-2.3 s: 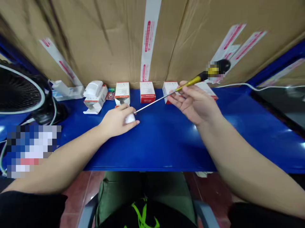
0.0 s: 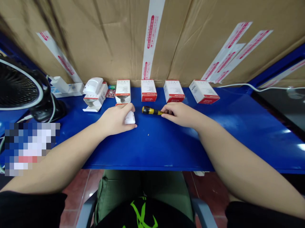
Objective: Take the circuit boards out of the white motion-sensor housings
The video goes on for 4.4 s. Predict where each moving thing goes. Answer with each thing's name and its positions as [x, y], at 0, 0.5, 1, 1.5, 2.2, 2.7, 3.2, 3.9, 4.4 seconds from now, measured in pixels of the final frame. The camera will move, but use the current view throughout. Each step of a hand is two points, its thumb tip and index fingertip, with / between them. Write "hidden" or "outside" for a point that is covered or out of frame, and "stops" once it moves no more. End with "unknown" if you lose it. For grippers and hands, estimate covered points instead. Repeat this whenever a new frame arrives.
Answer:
black and yellow screwdriver: [163, 113] [168, 142] stops
white sensor back housing: [129, 118] [133, 119] [131, 118] [131, 116] [134, 117] [141, 117] [142, 119] [145, 117] [153, 113]
white sensor front cover: hidden hidden hidden hidden hidden [140, 123] [140, 124] [138, 123] [133, 118]
left hand: [133, 126]/[132, 113] [134, 127]/[138, 113] [132, 125]/[137, 111] [129, 123]/[136, 110] [135, 124]/[138, 111] [140, 125]/[141, 111] [141, 128]/[143, 114] [141, 128]/[142, 110] [133, 126]/[139, 109]
right hand: [161, 115]/[162, 117] [149, 135]/[146, 136] [151, 133]/[151, 139] [150, 117]/[151, 121] [154, 114]/[152, 116] [148, 124]/[145, 114] [147, 126]/[143, 117] [151, 125]/[149, 114] [154, 106]/[159, 113]

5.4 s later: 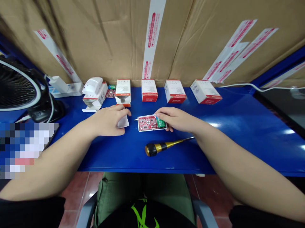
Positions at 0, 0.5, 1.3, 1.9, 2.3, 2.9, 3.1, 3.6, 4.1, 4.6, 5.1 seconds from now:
black and yellow screwdriver: [170, 144] [170, 144] [172, 104] [197, 68] [190, 70] [169, 79] [153, 79] [165, 66] [170, 71] [166, 70] [170, 73]
white sensor back housing: [152, 124] [144, 127] [151, 129] [157, 130] stops
white sensor front cover: [122, 122] [109, 123] stops
red circuit board with green battery: [151, 123] [144, 127] [150, 128] [156, 129] stops
left hand: [123, 129]/[130, 116] [136, 135]/[142, 119] [144, 138]/[147, 122] [151, 139]/[153, 127] [151, 140]/[153, 126] [150, 140]/[150, 129] stops
right hand: [153, 118]/[153, 119] [157, 130]/[156, 120] [176, 109]/[173, 113] [178, 86]/[179, 85] [168, 90]/[174, 85] [147, 98]/[168, 102] [140, 100]/[159, 102] [155, 83]/[155, 88] [153, 93]/[159, 91] [163, 83]/[150, 90] [164, 79]/[154, 93]

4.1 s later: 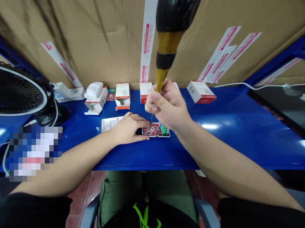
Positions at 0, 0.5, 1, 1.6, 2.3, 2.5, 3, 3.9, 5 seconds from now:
black and yellow screwdriver: [162, 76] [157, 75] [161, 77] [178, 65] [194, 57] [194, 58] [165, 77] [154, 107] [154, 108]
left hand: [149, 138]/[149, 129] [149, 138]/[149, 129] [148, 138]/[150, 128] [149, 139]/[150, 128] [147, 125]/[146, 126] [149, 124]/[146, 125] [134, 116]/[134, 118] [130, 121]/[132, 117] [143, 137]/[147, 127]
right hand: [148, 95]/[154, 93] [156, 87]/[146, 92] [157, 83]/[150, 95] [176, 65]/[153, 87] [190, 58]/[161, 81] [188, 57]/[161, 80] [166, 81]/[168, 89] [157, 109]/[156, 111] [159, 136]/[154, 128]

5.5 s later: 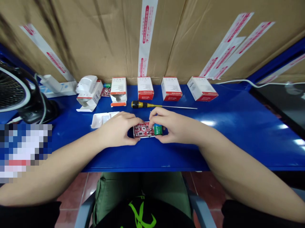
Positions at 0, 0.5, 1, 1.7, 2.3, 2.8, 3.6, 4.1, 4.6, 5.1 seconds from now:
white sensor back housing: [148, 131] [146, 133] [143, 133] [145, 136] [144, 138] [144, 138] [144, 138] [144, 139] [144, 139] [145, 136]
red circuit board with green battery: [147, 130] [146, 127] [145, 130] [162, 119] [146, 120] [147, 120] [159, 122] [156, 123] stops
left hand: [137, 137]/[142, 127] [137, 138]/[143, 124] [138, 140]/[142, 123] [136, 147]/[143, 117] [130, 124]/[134, 116] [126, 119]/[130, 116] [127, 118]/[129, 119] [133, 129]/[134, 132] [129, 153]/[135, 140] [132, 149]/[130, 138]
right hand: [157, 134]/[150, 131] [158, 131]/[154, 126] [152, 132]/[153, 136] [168, 124]/[172, 125] [152, 125]/[152, 124] [158, 126]/[154, 117] [167, 122]/[162, 119] [151, 111]/[149, 114] [153, 111]/[149, 115] [150, 110]/[148, 114]

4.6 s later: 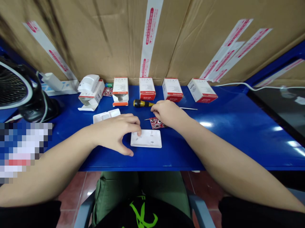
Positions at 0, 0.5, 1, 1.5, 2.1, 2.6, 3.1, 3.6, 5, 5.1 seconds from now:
white sensor back housing: [146, 139] [147, 136] [144, 135] [140, 135] [146, 134] [144, 134] [142, 130] [146, 131] [140, 134] [137, 138]
white sensor front cover: [106, 117] [106, 117] [106, 117] [106, 117] [106, 117] [114, 118] [129, 119] [135, 126] [138, 130] [136, 134]
left hand: [131, 152]/[137, 139] [134, 148]/[132, 137] [134, 148]/[134, 129] [134, 147]/[134, 128] [118, 137]/[122, 118] [114, 122]/[118, 117] [133, 134]/[133, 108] [134, 137]/[142, 117] [138, 138]/[135, 127] [138, 134]/[135, 125]
right hand: [155, 111]/[150, 115] [152, 110]/[149, 114] [140, 133]/[139, 137] [139, 143]/[137, 141] [151, 144]/[144, 127] [151, 144]/[147, 129] [143, 140]/[141, 127] [142, 141]/[144, 127] [144, 137]/[140, 125] [144, 134]/[137, 126]

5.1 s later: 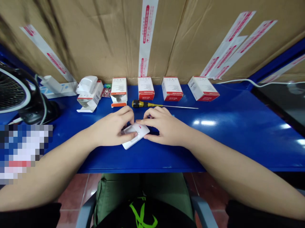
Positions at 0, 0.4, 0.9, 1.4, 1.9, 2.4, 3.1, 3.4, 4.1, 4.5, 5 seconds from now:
white sensor front cover: [135, 135] [133, 135] [136, 129] [146, 83] [145, 82] [144, 82] [142, 81] [117, 82] stops
red circuit board with green battery: [160, 121] [160, 121] [160, 121] [160, 121] [160, 121] [160, 121] [160, 121] [160, 121] [160, 121] [158, 121] [131, 125]
left hand: [136, 135]/[134, 126] [139, 136]/[137, 117] [141, 128]/[136, 113] [132, 114]/[130, 104] [131, 120]/[133, 110] [129, 119]/[131, 116] [129, 124]/[132, 122] [129, 126]/[132, 124] [129, 126]/[132, 125] [132, 125]/[136, 123] [121, 134]/[136, 126]
right hand: [143, 135]/[136, 127] [143, 132]/[137, 126] [138, 145]/[131, 120] [149, 98]/[142, 75] [148, 92]/[140, 76] [151, 91]/[146, 76] [144, 92]/[143, 78] [124, 93]/[118, 77] [131, 85]/[130, 78] [161, 127]/[155, 120] [154, 109]/[146, 103]

